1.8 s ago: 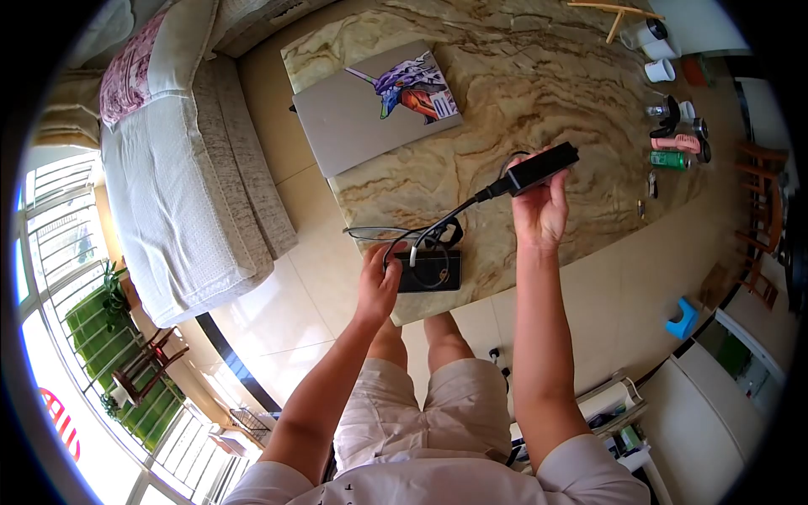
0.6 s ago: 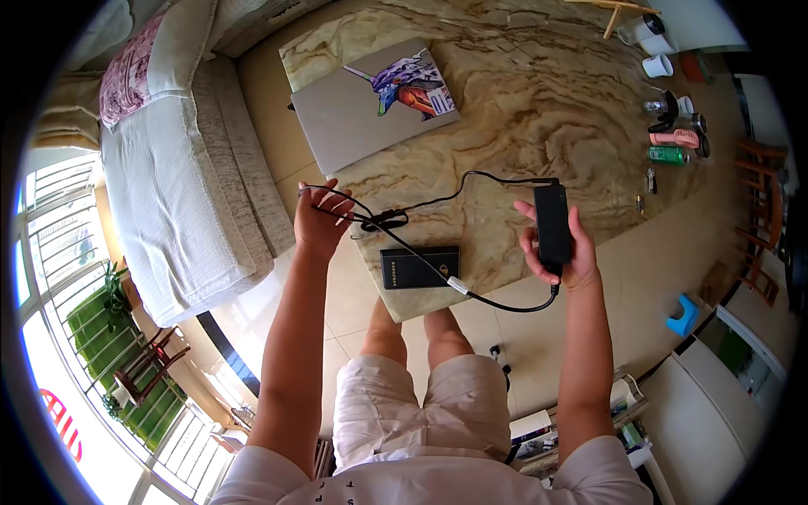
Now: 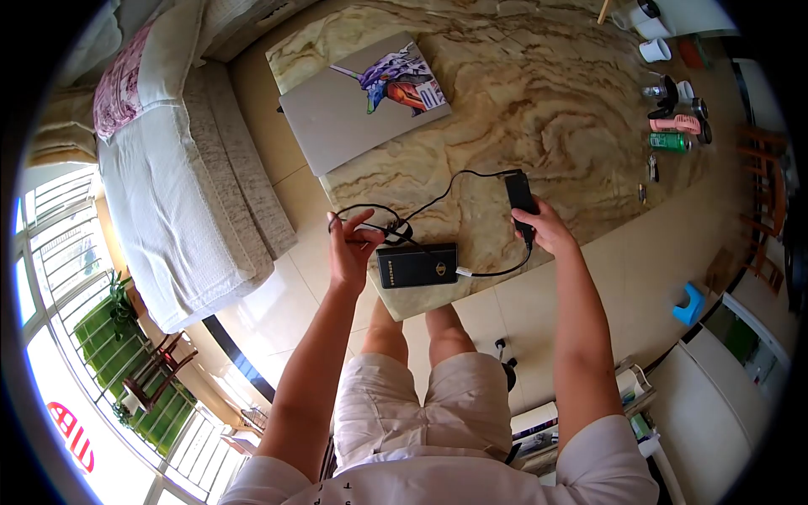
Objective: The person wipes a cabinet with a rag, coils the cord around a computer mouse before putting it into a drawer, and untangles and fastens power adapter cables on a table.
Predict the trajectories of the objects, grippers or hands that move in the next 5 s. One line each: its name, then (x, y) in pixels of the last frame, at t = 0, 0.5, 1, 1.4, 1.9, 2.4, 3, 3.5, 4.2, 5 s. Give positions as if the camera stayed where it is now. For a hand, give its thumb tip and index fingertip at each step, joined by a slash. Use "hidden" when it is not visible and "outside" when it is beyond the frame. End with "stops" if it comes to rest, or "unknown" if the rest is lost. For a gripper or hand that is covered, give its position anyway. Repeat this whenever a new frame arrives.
black power adapter with cables: (520, 197) (508, 189) (499, 197) (500, 188) (505, 187) (499, 195) (489, 211) (493, 218) (502, 216) (485, 214)
left hand: (330, 215)/(371, 212) (401, 272)/(406, 260) (410, 298)/(420, 288) (389, 230)/(393, 230) (396, 237)/(395, 229) (416, 264)/(415, 255) (430, 307)/(429, 297) (426, 273)/(420, 272) (417, 251)/(414, 252) (367, 238)/(366, 242)
right hand: (514, 210)/(515, 207) (502, 199)/(514, 186) (423, 226)/(423, 222) (456, 214)/(458, 205) (463, 203)/(464, 195) (468, 247)/(461, 255) (428, 275)/(419, 274) (521, 227)/(519, 218) (454, 274)/(455, 270) (533, 245)/(532, 230)

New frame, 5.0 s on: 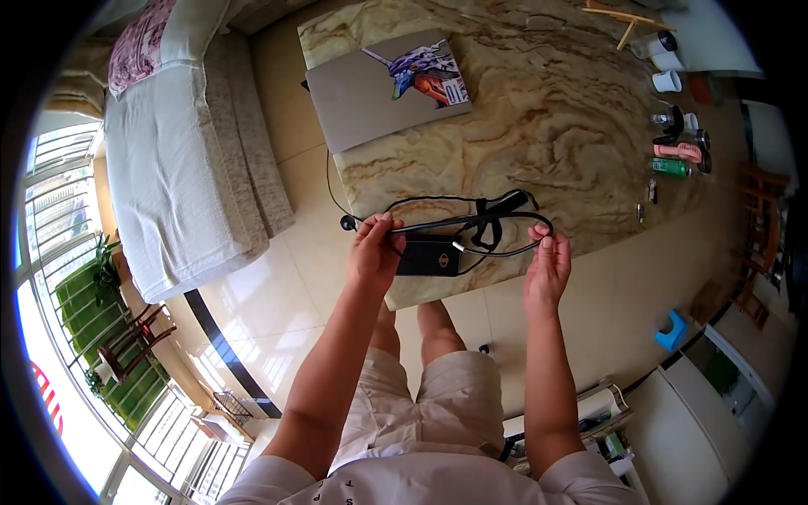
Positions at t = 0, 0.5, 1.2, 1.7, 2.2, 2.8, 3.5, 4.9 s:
black power adapter with cables: (504, 205) (511, 207) (514, 210) (516, 211) (516, 216) (512, 211) (510, 205) (496, 174)
left hand: (383, 215)/(382, 219) (421, 221)/(417, 220) (420, 228)/(417, 231) (426, 246)/(388, 203) (422, 232)/(434, 240) (432, 180)/(437, 180) (448, 210)/(450, 211) (305, 181)/(317, 185)
right hand: (545, 239)/(545, 226) (439, 251)/(440, 232) (532, 262)/(530, 223) (510, 253)/(510, 244) (517, 295)/(520, 285) (503, 247)/(507, 247) (442, 198)/(431, 187) (639, 228)/(632, 225)

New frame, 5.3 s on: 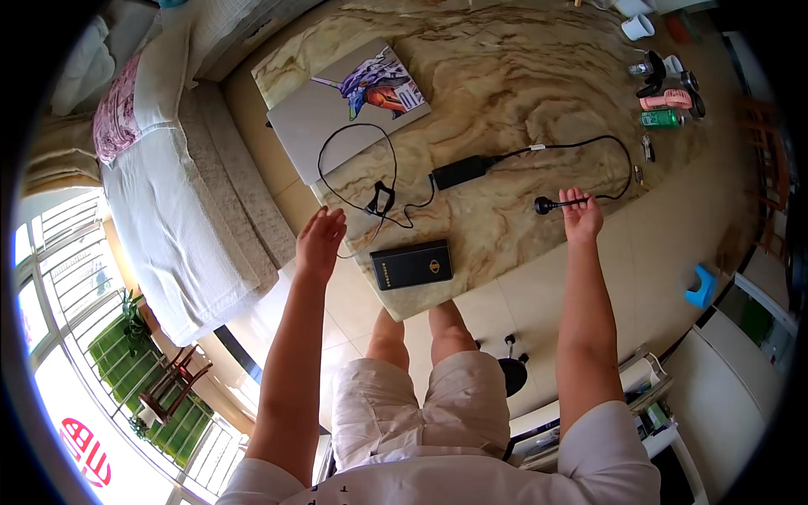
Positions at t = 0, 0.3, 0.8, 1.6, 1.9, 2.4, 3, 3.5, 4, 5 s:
black power adapter with cables: (458, 172) (459, 171) (454, 170) (498, 155) (486, 150) (487, 153) (501, 158) (493, 153) stops
left hand: (321, 213)/(327, 207) (380, 226)/(368, 213) (380, 228)/(380, 225) (271, 218)/(277, 208) (294, 213)/(303, 204) (283, 210)/(287, 208) (305, 212)/(307, 204) (391, 193)/(378, 186) (397, 179)/(397, 180) (391, 249)/(396, 253)
right hand: (594, 197)/(585, 196) (571, 189)/(564, 192) (442, 188)/(430, 162) (507, 159)/(500, 141) (365, 170)/(366, 155) (389, 158)/(387, 164) (470, 125)/(464, 132) (430, 147)/(424, 148) (408, 165)/(406, 169) (441, 126)/(442, 143)

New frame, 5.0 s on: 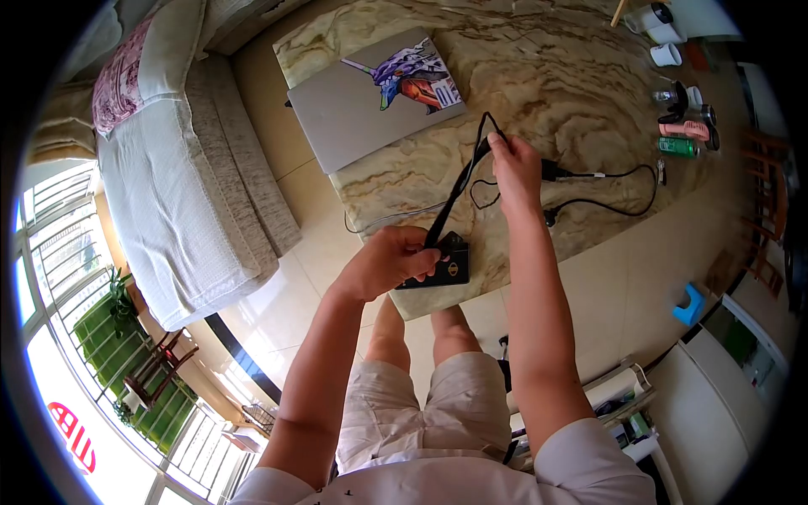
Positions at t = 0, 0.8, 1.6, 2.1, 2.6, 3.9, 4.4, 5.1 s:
black power adapter with cables: (533, 168) (535, 172) (546, 174) (538, 169) (532, 168) (501, 182) (467, 180) (470, 186)
left hand: (435, 257)/(438, 261) (432, 192)/(430, 189) (424, 217)/(417, 230) (386, 225)/(389, 227) (413, 204)/(389, 165) (486, 182)/(476, 172) (439, 175)/(440, 168) (444, 182)/(444, 178)
right hand: (492, 132)/(490, 150) (459, 186)/(455, 172) (456, 214)/(452, 188) (529, 177)/(532, 154) (532, 184)/(535, 154) (507, 201)/(511, 164) (537, 198)/(546, 170) (521, 195)/(524, 177)

